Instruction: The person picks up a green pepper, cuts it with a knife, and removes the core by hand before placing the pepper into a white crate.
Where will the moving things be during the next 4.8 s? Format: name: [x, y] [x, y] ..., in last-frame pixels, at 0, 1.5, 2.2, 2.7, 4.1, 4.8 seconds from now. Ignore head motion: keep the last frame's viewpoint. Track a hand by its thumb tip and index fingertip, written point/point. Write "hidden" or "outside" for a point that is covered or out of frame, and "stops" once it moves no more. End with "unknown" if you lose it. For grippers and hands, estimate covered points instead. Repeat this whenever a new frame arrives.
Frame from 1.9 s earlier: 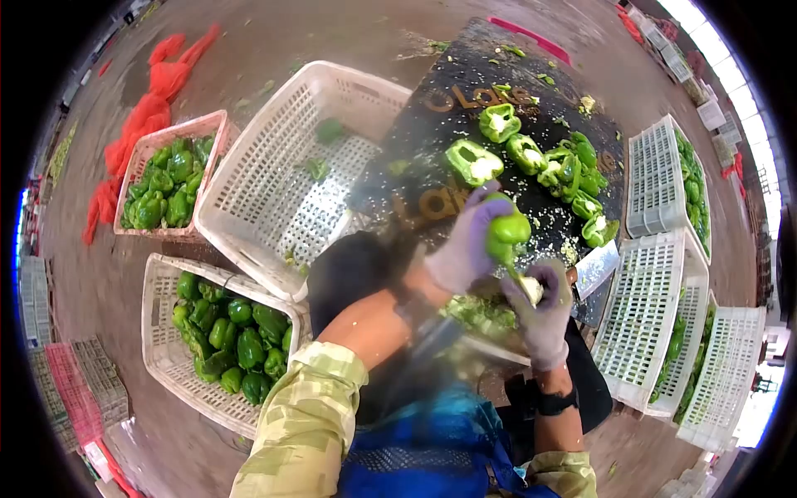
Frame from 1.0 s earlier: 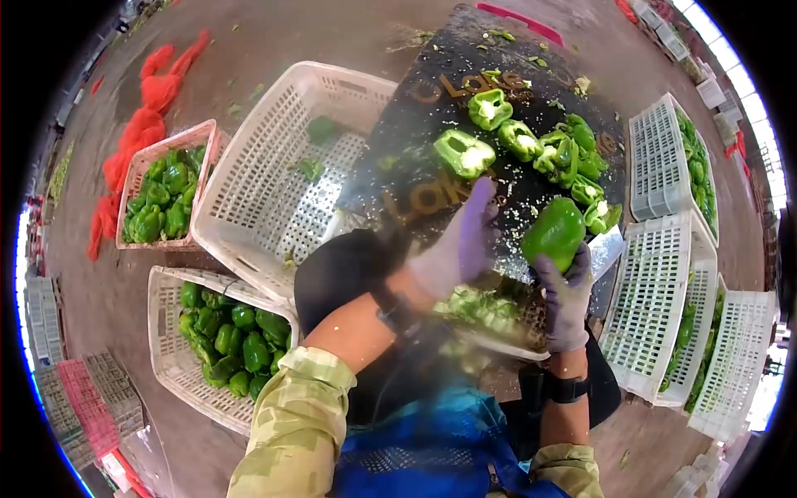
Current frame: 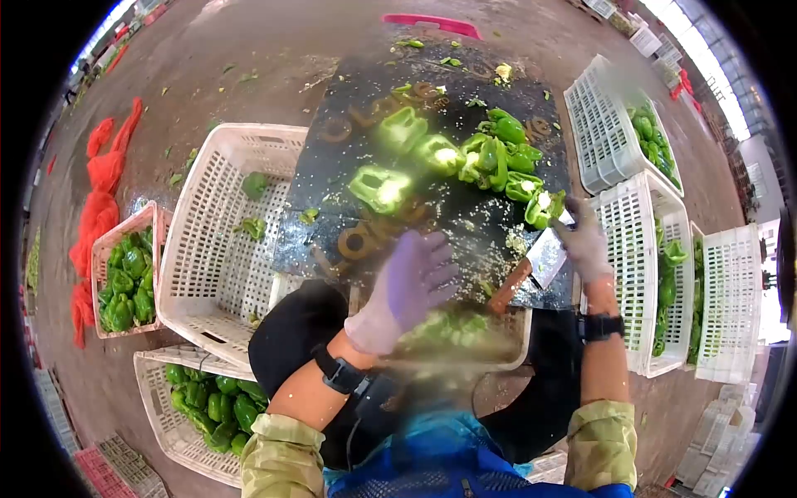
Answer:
green pepper half: [544, 208] [431, 246] [445, 259] [423, 245] [467, 286] hidden
left hand: [414, 229]/[443, 238] [400, 235]/[433, 220] [417, 240]/[445, 228] [435, 289]/[428, 222] [453, 303]/[458, 281] [403, 241]/[408, 240]
right hand: [556, 219]/[570, 198] [447, 314]/[451, 278] [448, 272]/[451, 246] [454, 355]/[444, 328] [485, 312]/[488, 274] [464, 233]/[468, 189]

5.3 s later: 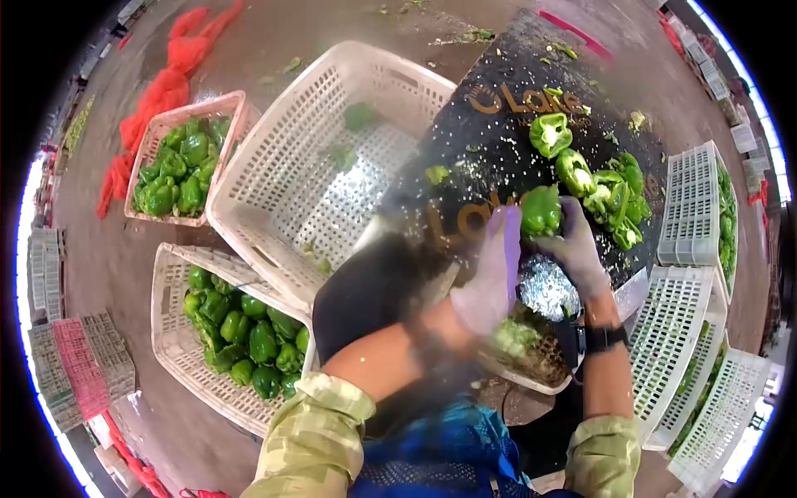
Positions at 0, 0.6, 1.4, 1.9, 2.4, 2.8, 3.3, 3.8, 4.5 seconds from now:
green pepper half: [539, 212] [559, 304] [557, 311] [554, 298] [573, 319] hidden hidden hidden hidden
green pepper half: [625, 233] [625, 233] [625, 233] [625, 233] [625, 233] [625, 233] [612, 249] [592, 273] [569, 289]
left hand: [516, 207]/[529, 212] [576, 283]/[584, 286] [583, 259]/[617, 283] [578, 274]/[570, 257] [571, 276]/[572, 274] [569, 258]/[569, 263] [549, 231]/[554, 234] [562, 248]/[569, 255] [580, 275]/[586, 261]
right hand: [533, 238]/[548, 201] [547, 333]/[568, 300] [576, 329]/[570, 315] [586, 339]/[584, 312] [572, 346]/[603, 307] [715, 315]/[710, 298] [622, 253]/[631, 223] [573, 290]/[585, 257] [558, 317]/[570, 301]

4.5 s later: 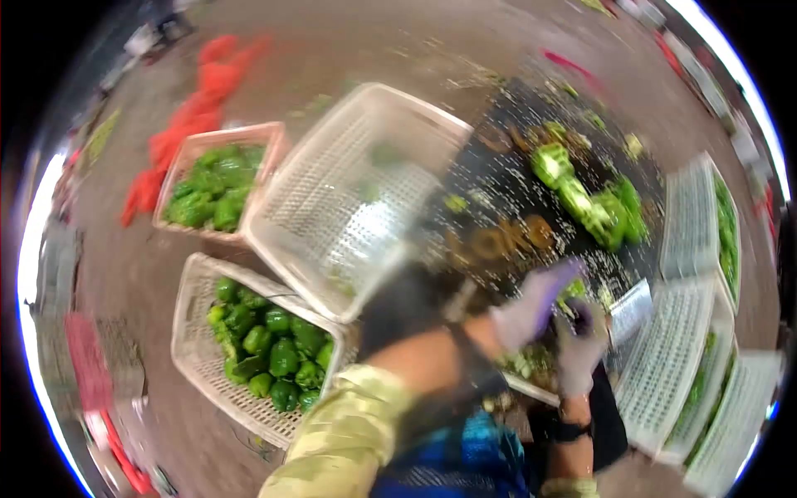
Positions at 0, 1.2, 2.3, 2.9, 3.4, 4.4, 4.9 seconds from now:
green pepper half: [602, 216] [602, 216] [570, 302] [564, 313] [557, 330] [570, 316] [553, 312]
left hand: [578, 278]/[584, 269] [568, 255]/[578, 262] [586, 303]/[589, 268] [572, 339]/[593, 280] [569, 354]/[596, 309] [584, 263]/[601, 284] [559, 254]/[577, 270]
right hand: [562, 318]/[571, 302] [674, 283]/[690, 265] [570, 333]/[587, 290] [568, 349]/[579, 306] [550, 359]/[561, 311] [593, 320]/[590, 299] [565, 342]/[585, 308]

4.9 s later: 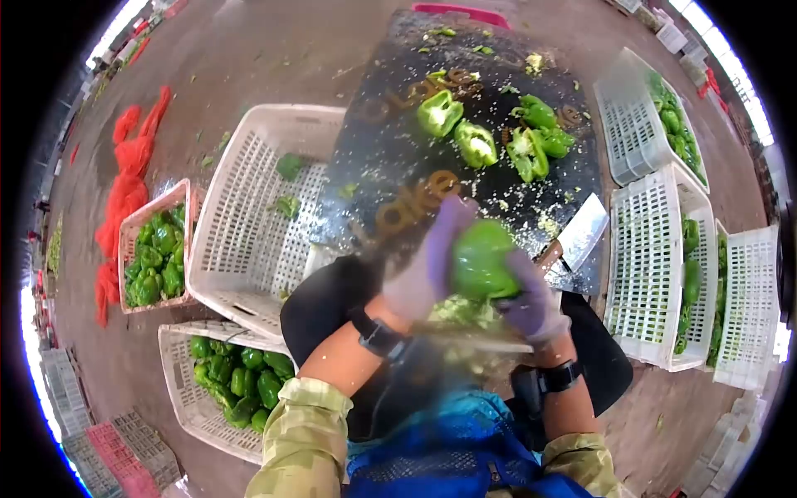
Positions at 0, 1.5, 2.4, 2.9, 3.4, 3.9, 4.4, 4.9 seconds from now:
green pepper half: [527, 154] [482, 241] [471, 240] [467, 234] [473, 235] [484, 224] [476, 233] [526, 272]
left hand: [450, 203]/[485, 210] [465, 203]/[496, 208] [446, 208]/[461, 200] [450, 207]/[462, 190] [440, 194]/[477, 194] [482, 231]/[474, 192] [479, 240]/[477, 198] [437, 194]/[487, 202]
right hand: [495, 292]/[505, 248] [492, 274]/[494, 239] [461, 289]/[492, 268] [447, 288]/[479, 233] [496, 275]/[495, 244] [475, 244]/[474, 229] [494, 314]/[498, 275] [552, 306]/[547, 257]

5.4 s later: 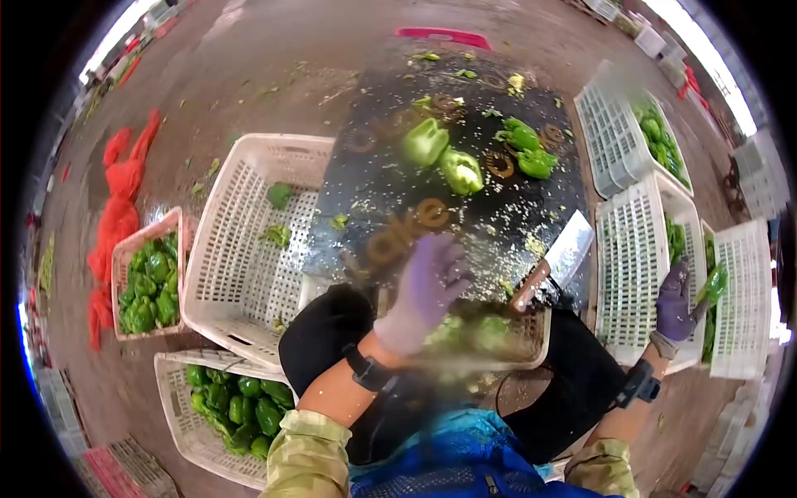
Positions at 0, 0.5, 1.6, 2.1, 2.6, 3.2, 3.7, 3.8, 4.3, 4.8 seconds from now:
green pepper half: [461, 171] [453, 164] [477, 292] [525, 272] hidden hidden hidden hidden hidden hidden
green pepper half: [537, 163] [537, 163] [537, 163] [537, 163] [537, 163] [472, 251] [468, 308] [471, 297] [469, 270] [483, 260]
left hand: [433, 237]/[453, 237] [405, 222]/[427, 216] [454, 244]/[468, 243] [450, 241]/[469, 244] [426, 225]/[453, 222] [428, 228]/[464, 232] [467, 274]/[483, 261] [459, 256]/[485, 256] [444, 237]/[469, 252] [474, 259]/[475, 251]
right hand: [703, 291]/[690, 258] [454, 188]/[453, 163] [485, 307]/[487, 267] [539, 295]/[532, 264] [556, 177]/[570, 150] [460, 279]/[472, 225] [461, 352]/[458, 310] [448, 339]/[451, 295] [441, 302]/[456, 278] [488, 278]/[504, 251]

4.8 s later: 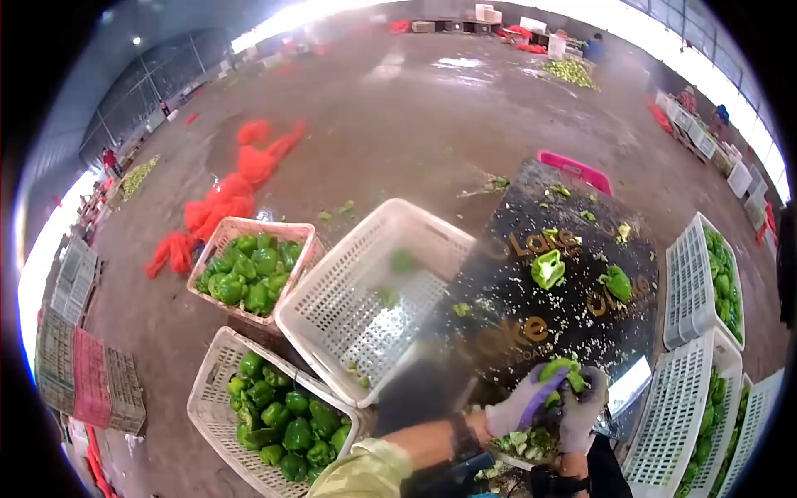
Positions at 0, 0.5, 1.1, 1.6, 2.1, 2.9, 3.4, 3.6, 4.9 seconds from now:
green pepper half: [560, 377] [558, 356] [541, 380] [562, 383] [736, 416] hidden hidden hidden hidden
green pepper half: [547, 269] [547, 269] [547, 269] [547, 269] [547, 269] [543, 329] [544, 397] [544, 394] [548, 392]
left hand: [564, 370]/[563, 366] [541, 328]/[576, 335] [563, 350]/[588, 361] [556, 350]/[570, 356] [552, 336]/[564, 341] [527, 324]/[538, 324] [566, 419]/[584, 367] [561, 408]/[576, 371] [569, 359]/[575, 352]
right hand: [566, 388]/[585, 370] [587, 402]/[606, 374] [560, 410]/[560, 379] [600, 403]/[592, 376] [709, 356]/[704, 340] [545, 334]/[549, 312] [548, 411]/[550, 392] [541, 415]/[545, 399] [544, 401]/[551, 386]

